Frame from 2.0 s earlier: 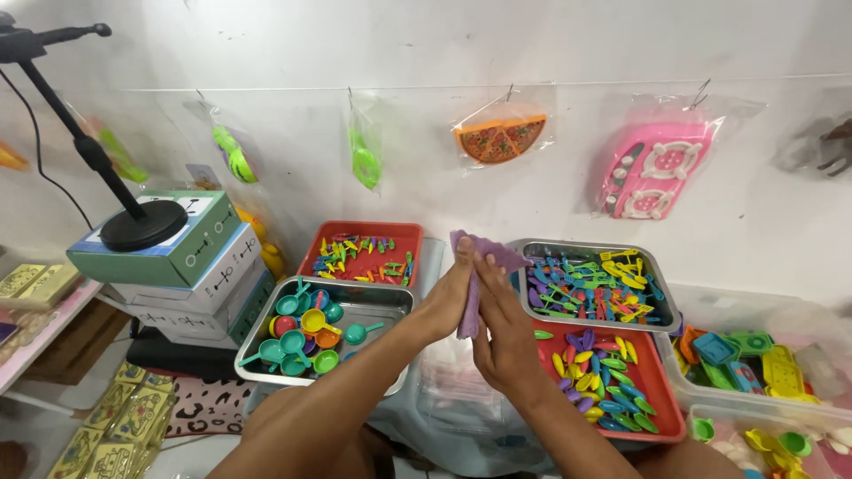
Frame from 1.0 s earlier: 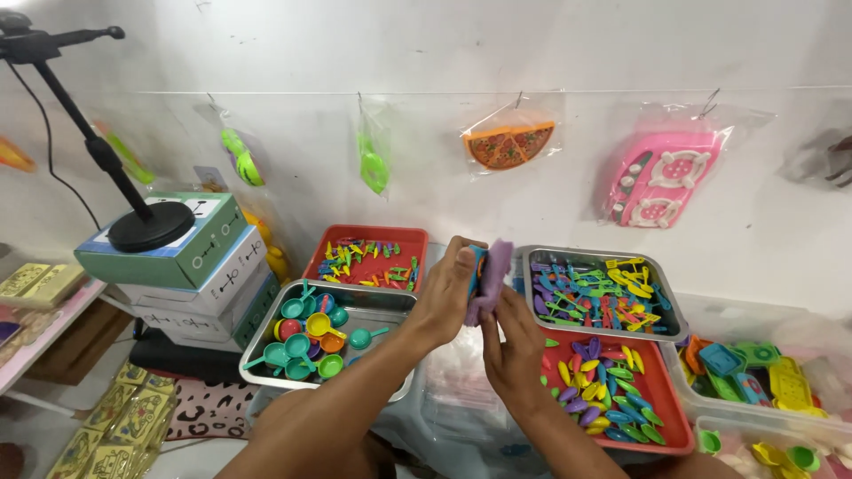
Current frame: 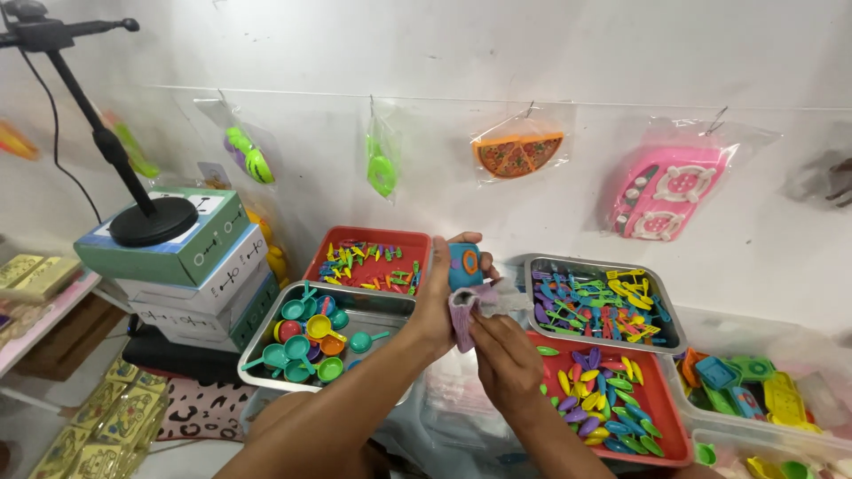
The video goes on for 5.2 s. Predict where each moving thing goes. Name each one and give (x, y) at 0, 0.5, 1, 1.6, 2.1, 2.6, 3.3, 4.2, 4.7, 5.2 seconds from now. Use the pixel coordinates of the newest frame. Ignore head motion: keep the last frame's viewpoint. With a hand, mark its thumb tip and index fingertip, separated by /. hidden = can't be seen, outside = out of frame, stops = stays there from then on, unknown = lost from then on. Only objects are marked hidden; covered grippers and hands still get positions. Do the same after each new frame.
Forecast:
purple cleaning cloth: (469, 313) (504, 277) (495, 284) (494, 279) (491, 283) (514, 287) (493, 292) (540, 296) (476, 299) (483, 309)
blue toy stove with orange burners: (463, 267) (480, 314) (474, 317) (469, 270) (472, 265) (473, 291) (476, 326) (475, 297) (460, 288) (469, 289)
left hand: (437, 238)/(479, 241) (478, 268)/(494, 308) (485, 266)/(509, 279) (485, 259)/(491, 233) (466, 253)/(475, 223) (450, 245)/(498, 251) (476, 245)/(518, 279) (461, 240)/(500, 270) (441, 234)/(489, 263) (455, 238)/(499, 268)
right hand: (473, 333)/(469, 323) (511, 303)/(514, 268) (503, 301)/(503, 280) (502, 305)/(506, 274) (486, 314)/(494, 291) (515, 302)/(507, 292) (494, 304)/(498, 296) (559, 292)/(549, 285) (482, 317)/(469, 302) (493, 317)/(477, 303)

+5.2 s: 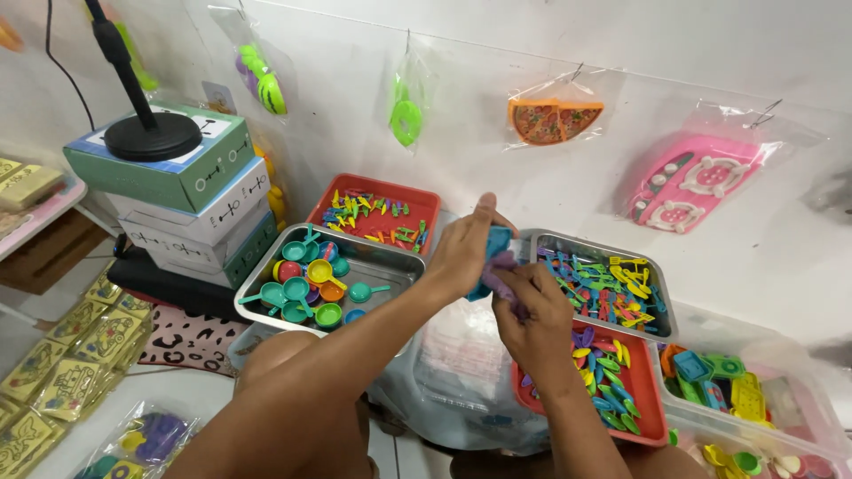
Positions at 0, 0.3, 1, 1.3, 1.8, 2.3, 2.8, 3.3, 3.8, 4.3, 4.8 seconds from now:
purple cleaning cloth: (501, 277) (499, 280) (517, 285) (484, 294) (489, 287) (498, 280) (537, 273) (575, 280) (546, 287) (525, 294) (536, 282)
blue toy stove with orange burners: (493, 254) (491, 255) (490, 256) (481, 246) (485, 254) (474, 307) (485, 273) (500, 293) (489, 312) stops
left hand: (487, 199)/(524, 237) (485, 202)/(524, 237) (468, 193)/(517, 226) (454, 188)/(511, 222) (473, 195)/(514, 243) (498, 218)/(525, 267) (483, 212)/(495, 249) (503, 310)/(487, 275) (546, 300)/(539, 279) (533, 291)/(540, 256) (513, 262)/(509, 263)
right hand: (509, 285)/(495, 269) (502, 293)/(491, 272) (509, 297)/(505, 275) (491, 302)/(473, 290) (493, 300)/(484, 283) (489, 289)/(486, 271) (553, 261)/(546, 255) (596, 264)/(592, 261) (568, 282)/(572, 263) (535, 281)/(547, 250) (573, 257)/(573, 256)

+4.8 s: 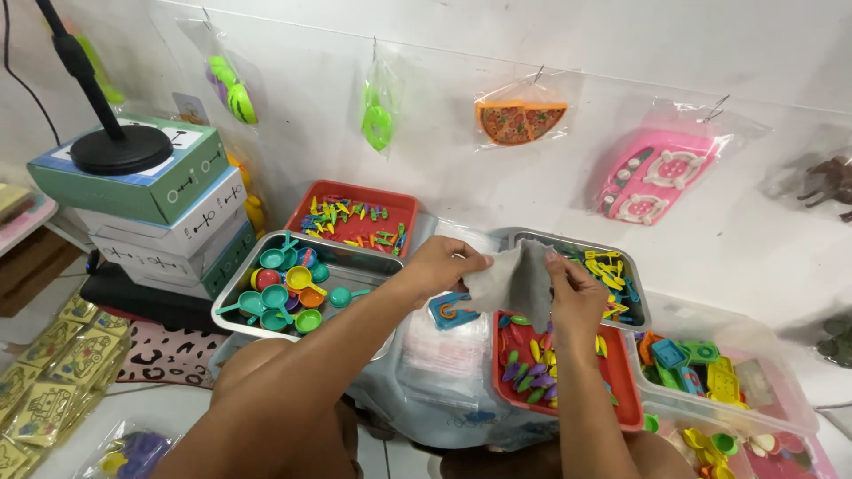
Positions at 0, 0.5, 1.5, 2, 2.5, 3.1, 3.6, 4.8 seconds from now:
purple cleaning cloth: (513, 281) (490, 269) (496, 322) (513, 285) (483, 320) (444, 231) (442, 260) hidden
left hand: (489, 262)/(486, 263) (487, 247)/(488, 258) (507, 284)/(504, 275) (474, 272)/(472, 269) (474, 309)/(452, 315) (459, 244)/(440, 238) (458, 250)/(433, 253) unknown
right hand: (547, 254)/(548, 253) (479, 277)/(480, 266) (485, 301)/(500, 286) (540, 263)/(537, 270) (492, 282)/(492, 269) (460, 331)/(453, 314) (461, 325)/(461, 318) (679, 450)/(680, 451)

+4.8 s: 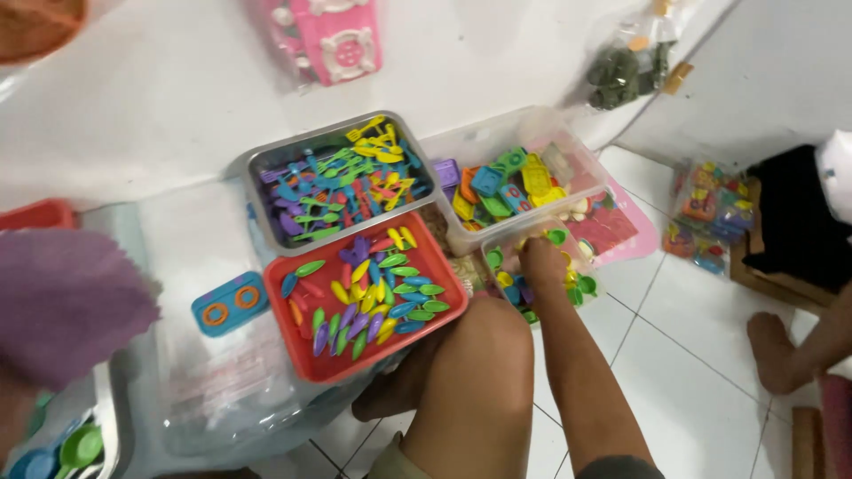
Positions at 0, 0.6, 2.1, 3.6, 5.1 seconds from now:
purple cleaning cloth: hidden (120, 283) (144, 301) (119, 286) (78, 274)
small yellow toy pot: hidden (453, 181) (171, 245) (135, 303) (214, 300)
right hand: (524, 255)/(526, 254) (454, 198)/(456, 154) (190, 260)/(196, 210) (170, 311)/(136, 261) (230, 300)/(218, 271)

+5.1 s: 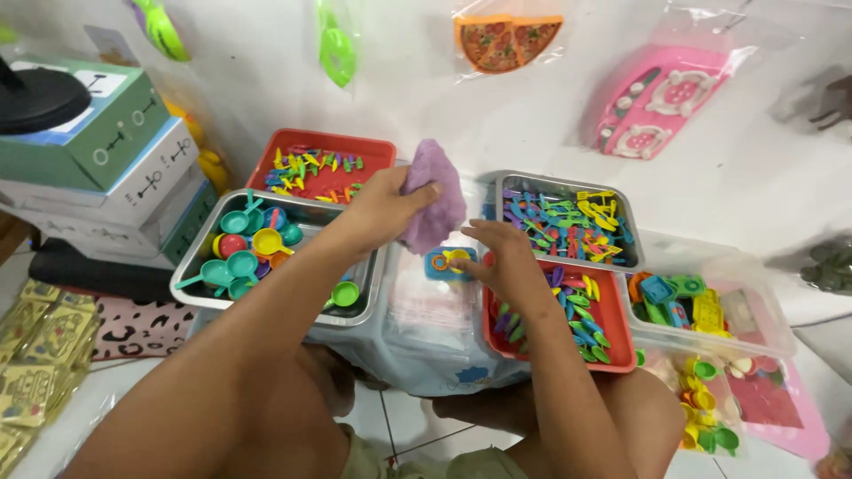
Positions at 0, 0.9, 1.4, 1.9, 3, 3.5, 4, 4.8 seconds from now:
purple cleaning cloth: (433, 197) (448, 183) (431, 167) (467, 204) (472, 231) (468, 241) (475, 242) (485, 225)
green toy utensil set: hidden hidden (536, 221) (504, 209) (495, 232) (503, 215) (500, 209) (492, 260)
left hand: (443, 191)/(435, 196) (453, 167)/(449, 198) (430, 143)/(444, 166) (465, 173)/(481, 180) (477, 235)/(475, 237) (480, 235)/(475, 231) (484, 229)/(466, 232) (475, 220)/(473, 220)
right hand: (459, 264)/(464, 241) (534, 222)/(531, 219) (542, 218)/(545, 207) (534, 204)/(533, 199) (494, 219)/(501, 205) (493, 217)/(506, 200) (500, 216)/(501, 203) (509, 218)/(513, 202)

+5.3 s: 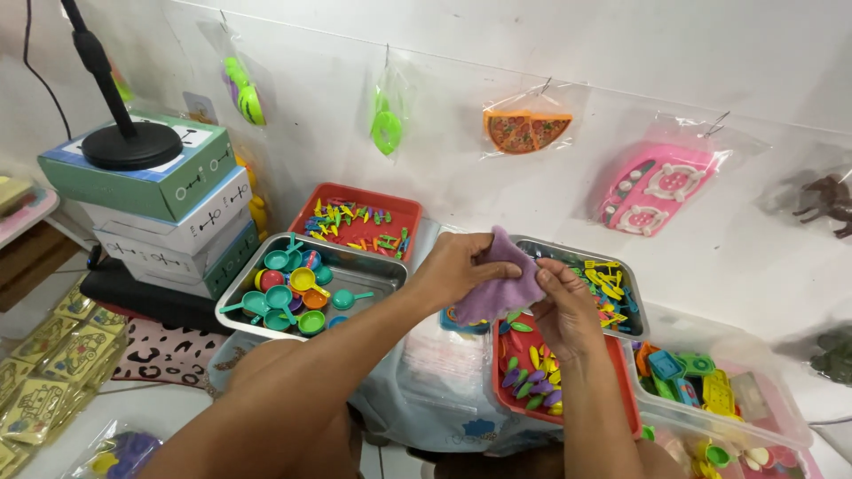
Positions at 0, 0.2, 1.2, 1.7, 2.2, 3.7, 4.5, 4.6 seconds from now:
purple cleaning cloth: (503, 279) (508, 270) (487, 312) (485, 312) (471, 301) (473, 303) (445, 287) (420, 281)
green toy utensil set: (514, 314) (522, 306) (502, 281) (503, 283) (483, 282) (494, 259) (489, 255) (497, 261)
left hand: (514, 272)/(494, 271) (505, 262)/(508, 257) (489, 299)/(486, 309) (493, 301)/(490, 305) (488, 297)/(478, 293) (483, 284)/(479, 287) (441, 260)/(442, 279) (394, 249)/(413, 269)
right hand: (538, 274)/(538, 263) (542, 275)/(539, 265) (506, 282)/(515, 268) (505, 294)/(513, 279) (498, 309)/(494, 290) (508, 284)/(513, 273) (503, 274)/(509, 265) (500, 274)/(507, 266)

